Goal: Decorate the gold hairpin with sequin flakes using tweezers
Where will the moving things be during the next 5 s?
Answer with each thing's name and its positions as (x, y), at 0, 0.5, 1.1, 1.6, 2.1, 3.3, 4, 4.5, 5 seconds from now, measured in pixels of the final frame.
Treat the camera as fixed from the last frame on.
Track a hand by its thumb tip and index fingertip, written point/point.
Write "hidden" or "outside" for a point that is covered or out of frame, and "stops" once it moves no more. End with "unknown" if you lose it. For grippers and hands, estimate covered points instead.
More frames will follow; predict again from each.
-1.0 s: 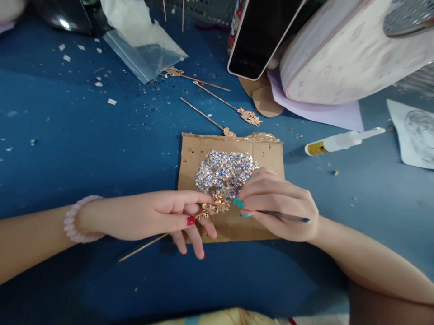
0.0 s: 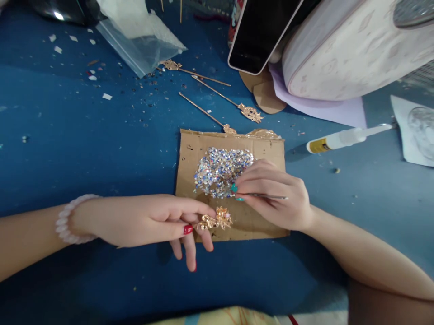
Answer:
gold hairpin with ornate head: (205, 222) (206, 227) (206, 227) (205, 227) (205, 224) (201, 203) (192, 205) (193, 208) (194, 208)
metal tweezers: (259, 195) (253, 205) (254, 201) (258, 191) (258, 178) (279, 163) (282, 177) (282, 191) (286, 190)
left hand: (202, 232)/(226, 217) (202, 238)/(225, 229) (202, 237)/(226, 229) (201, 237)/(229, 224) (197, 231)/(221, 223) (199, 219)/(213, 197) (183, 214)/(204, 202) (181, 216)/(205, 202) (183, 220)/(207, 203)
right hand: (236, 192)/(235, 198) (227, 206)/(228, 207) (232, 199)/(230, 203) (235, 187)/(233, 193) (241, 175)/(238, 184) (269, 169)/(266, 167) (267, 177)/(265, 180) (265, 188)/(266, 195) (264, 187)/(265, 193)

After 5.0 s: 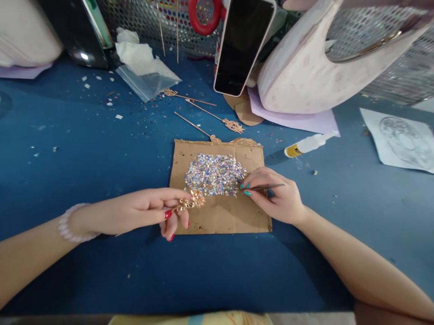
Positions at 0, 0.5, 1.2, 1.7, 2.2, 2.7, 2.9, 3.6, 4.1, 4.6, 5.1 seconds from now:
gold hairpin with ornate head: (183, 204) (185, 204) (186, 206) (186, 208) (186, 207) (188, 199) (189, 198) (192, 201) stops
metal tweezers: (262, 187) (261, 187) (262, 188) (262, 188) (262, 188) (268, 195) (256, 213) (224, 220) (219, 226) (225, 222) (223, 220)
left hand: (173, 213)/(195, 201) (175, 213)/(198, 199) (179, 213)/(202, 201) (174, 217)/(201, 202) (174, 217)/(200, 200) (181, 208)/(201, 186) (185, 207)/(204, 196) (183, 212)/(202, 195) (181, 214)/(202, 190) (181, 213)/(207, 189) (178, 213)/(207, 188)
right hand: (245, 186)/(244, 190) (245, 187)/(244, 192) (246, 187)/(244, 191) (246, 187)/(245, 191) (245, 187)/(245, 191) (244, 195)/(245, 199) (231, 211)/(231, 214) (208, 214)/(205, 216) (204, 218)/(202, 222) (206, 214)/(205, 220) (204, 213)/(205, 219)

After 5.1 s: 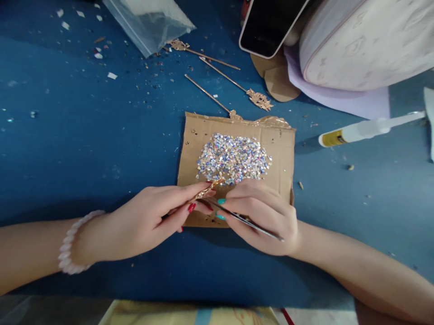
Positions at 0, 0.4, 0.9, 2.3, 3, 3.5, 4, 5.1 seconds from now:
metal tweezers: (244, 220) (247, 217) (249, 218) (248, 220) (241, 228) (242, 229) (250, 231) (255, 229)
left hand: (187, 203)/(227, 178) (185, 202)/(224, 185) (188, 202)/(222, 184) (189, 204)/(224, 184) (189, 204)/(226, 181) (189, 205)/(228, 184) (192, 203)/(225, 184) (192, 205)/(229, 187)
right hand: (221, 209)/(222, 216) (220, 206)/(221, 212) (224, 207)/(224, 214) (223, 208)/(223, 214) (219, 212)/(222, 221) (219, 212)/(224, 222) (222, 216)/(225, 223) (225, 217)/(228, 225)

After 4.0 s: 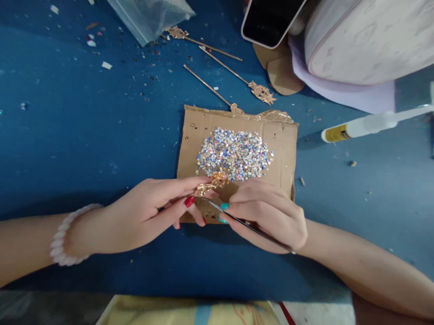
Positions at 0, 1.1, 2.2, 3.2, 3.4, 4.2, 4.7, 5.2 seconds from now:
gold hairpin with ornate head: (202, 189) (207, 190) (242, 238) (233, 237) (232, 239) (237, 268) (235, 258) (239, 255)
metal tweezers: (251, 227) (256, 225) outside outside (319, 323) outside outside outside
left hand: (192, 199)/(225, 179) (192, 201)/(230, 182) (252, 284)/(267, 221) (243, 288)/(261, 214) (245, 296)/(260, 214) outside/(270, 251) (244, 301)/(262, 242) (241, 300)/(260, 240)
right hand: (222, 212)/(225, 219) (225, 213)/(228, 221) (289, 317)/outside (271, 299)/(255, 314) (271, 289)/(258, 299) outside (275, 319)/(261, 322) outside

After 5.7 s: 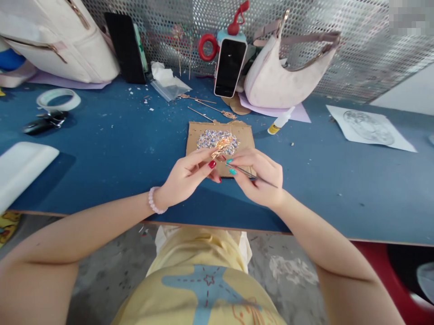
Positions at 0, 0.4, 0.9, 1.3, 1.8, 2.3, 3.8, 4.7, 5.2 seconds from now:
metal tweezers: (250, 175) (251, 176) (246, 181) (245, 180) (248, 172) (251, 162) (250, 153) (251, 156) (252, 156)
right hand: (230, 169)/(227, 170) (230, 170)/(227, 171) (231, 172)/(225, 174) (228, 172)/(225, 173) (231, 165)/(228, 170) (229, 160)/(228, 165) (236, 151)/(233, 157) (231, 154)/(230, 160) (234, 155)/(232, 158)

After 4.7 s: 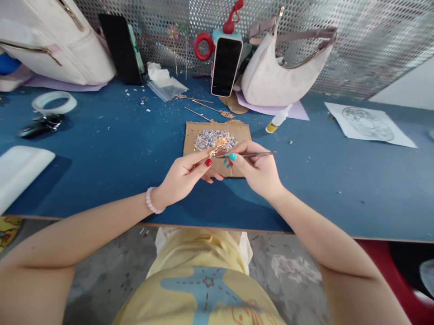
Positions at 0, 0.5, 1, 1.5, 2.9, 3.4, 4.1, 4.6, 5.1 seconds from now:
metal tweezers: (248, 154) (249, 154) (246, 156) (246, 163) (240, 183) (239, 175) (240, 177) (242, 176) (242, 180)
left hand: (218, 161)/(227, 150) (216, 160)/(224, 150) (217, 161)/(224, 153) (216, 168)/(215, 166) (213, 173)/(216, 169) (216, 172)/(217, 165) (213, 171)/(218, 162) (212, 169)/(216, 165) (218, 171)/(223, 168)
right hand: (227, 154)/(227, 160) (230, 154)/(229, 157) (226, 157)/(226, 160) (225, 161)/(225, 165) (223, 174)/(222, 174) (225, 172)/(219, 171) (225, 171)/(219, 172) (226, 170)/(220, 171) (226, 174)/(220, 174)

